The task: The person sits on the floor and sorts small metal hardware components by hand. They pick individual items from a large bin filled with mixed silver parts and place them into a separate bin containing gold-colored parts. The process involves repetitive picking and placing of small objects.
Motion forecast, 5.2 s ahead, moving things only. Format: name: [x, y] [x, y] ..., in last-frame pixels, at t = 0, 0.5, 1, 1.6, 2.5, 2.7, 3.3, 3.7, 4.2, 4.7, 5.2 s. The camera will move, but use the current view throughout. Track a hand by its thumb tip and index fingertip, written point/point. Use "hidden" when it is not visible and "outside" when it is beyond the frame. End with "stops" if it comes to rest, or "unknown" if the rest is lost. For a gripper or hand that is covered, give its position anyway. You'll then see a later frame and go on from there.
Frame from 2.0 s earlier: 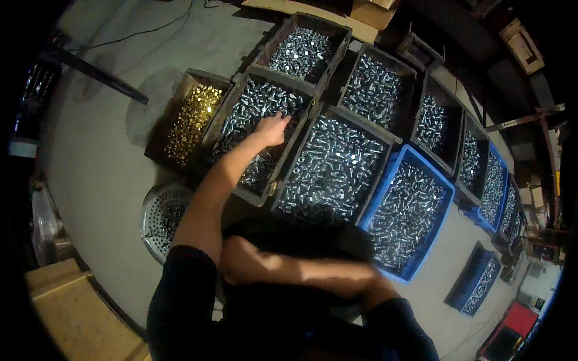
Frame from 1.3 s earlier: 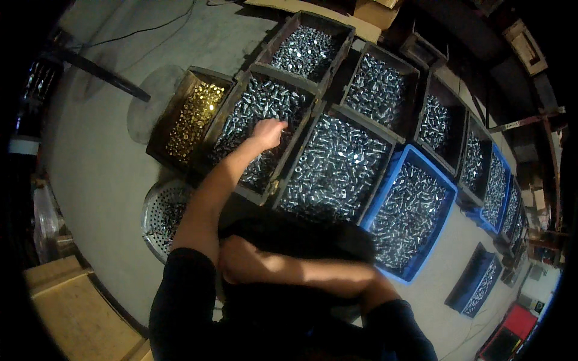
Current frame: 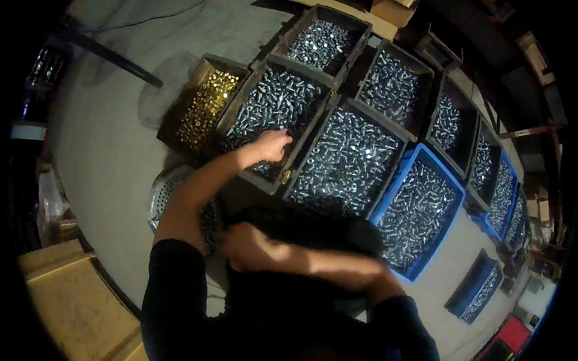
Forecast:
handful of silver metal fittings: hidden hidden hidden hidden hidden [278, 139] [280, 138] [252, 140] hidden hidden hidden
left hand: [281, 150]/[288, 142] [275, 147]/[278, 141] [275, 147]/[277, 143] [181, 211]/[177, 205] [274, 158]/[275, 153] [273, 160]/[274, 155] [274, 154]/[272, 151] [261, 139]/[251, 140] [189, 208]/[183, 203] [257, 154]/[267, 139] [258, 151]/[263, 140]

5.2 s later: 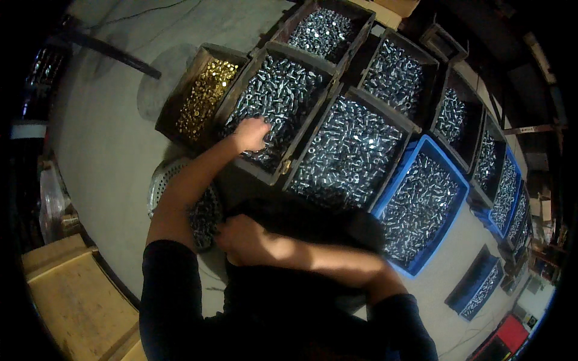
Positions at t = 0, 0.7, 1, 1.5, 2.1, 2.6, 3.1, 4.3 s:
left hand: [259, 141]/[264, 131] [240, 141]/[236, 136] [246, 141]/[241, 127] [233, 137]/[233, 131] [236, 136]/[233, 129] [186, 201]/[181, 192] [266, 145]/[273, 141] [273, 137]/[281, 124]
right hand: [229, 247]/[232, 245] [237, 256]/[234, 248] stops

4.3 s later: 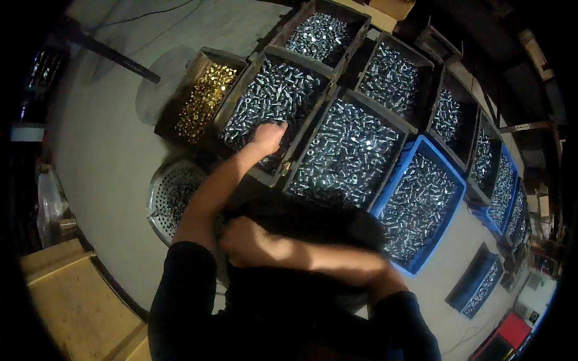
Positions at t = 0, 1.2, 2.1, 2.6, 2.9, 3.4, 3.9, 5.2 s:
left hand: [274, 139]/[282, 126] [268, 126]/[273, 114] [272, 123]/[278, 118] [277, 125]/[281, 121] [276, 127]/[281, 121] [274, 123]/[275, 115] [186, 204]/[178, 195] [288, 122]/[298, 113]

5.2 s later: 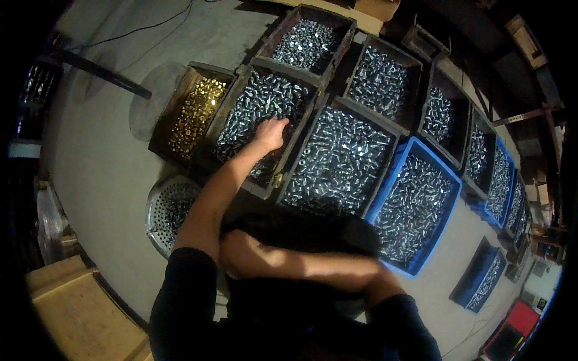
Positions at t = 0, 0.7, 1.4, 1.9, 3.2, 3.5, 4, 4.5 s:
small silver metal fitting: hidden hidden [253, 109] [252, 122] hidden hidden hidden hidden
small silver metal fitting: hidden hidden hidden hidden [262, 118] [252, 123] hidden hidden
left hand: [277, 133]/[286, 123] [193, 193]/[190, 187] [257, 126]/[256, 115] [253, 130]/[253, 117] [264, 129]/[259, 119] [255, 127]/[251, 122] [178, 230]/[171, 228] [239, 129]/[238, 117]

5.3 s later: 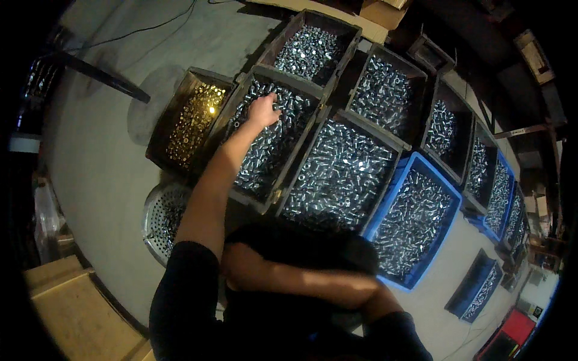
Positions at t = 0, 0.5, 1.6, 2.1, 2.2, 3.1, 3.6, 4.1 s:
small silver metal fitting: hidden hidden hidden hidden hidden [261, 129] [221, 140] hidden
left hand: [279, 113]/[274, 100] [269, 109]/[264, 108] [186, 203]/[181, 204] [194, 164]/[188, 153] [234, 141]/[231, 124] [264, 137]/[262, 126] [227, 148]/[224, 137] [169, 227]/[164, 217]

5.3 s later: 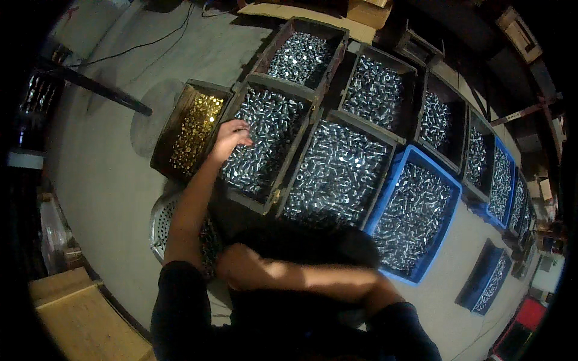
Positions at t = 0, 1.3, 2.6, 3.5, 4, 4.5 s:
left hand: [246, 132]/[248, 126] [239, 154]/[238, 143] [230, 149]/[229, 146] [188, 205]/[184, 198] [231, 161]/[227, 148] [240, 155]/[245, 151]
right hand: [235, 277]/[235, 274] [238, 279]/[235, 271] [232, 276]/[231, 274] [228, 267]/[228, 264] stops

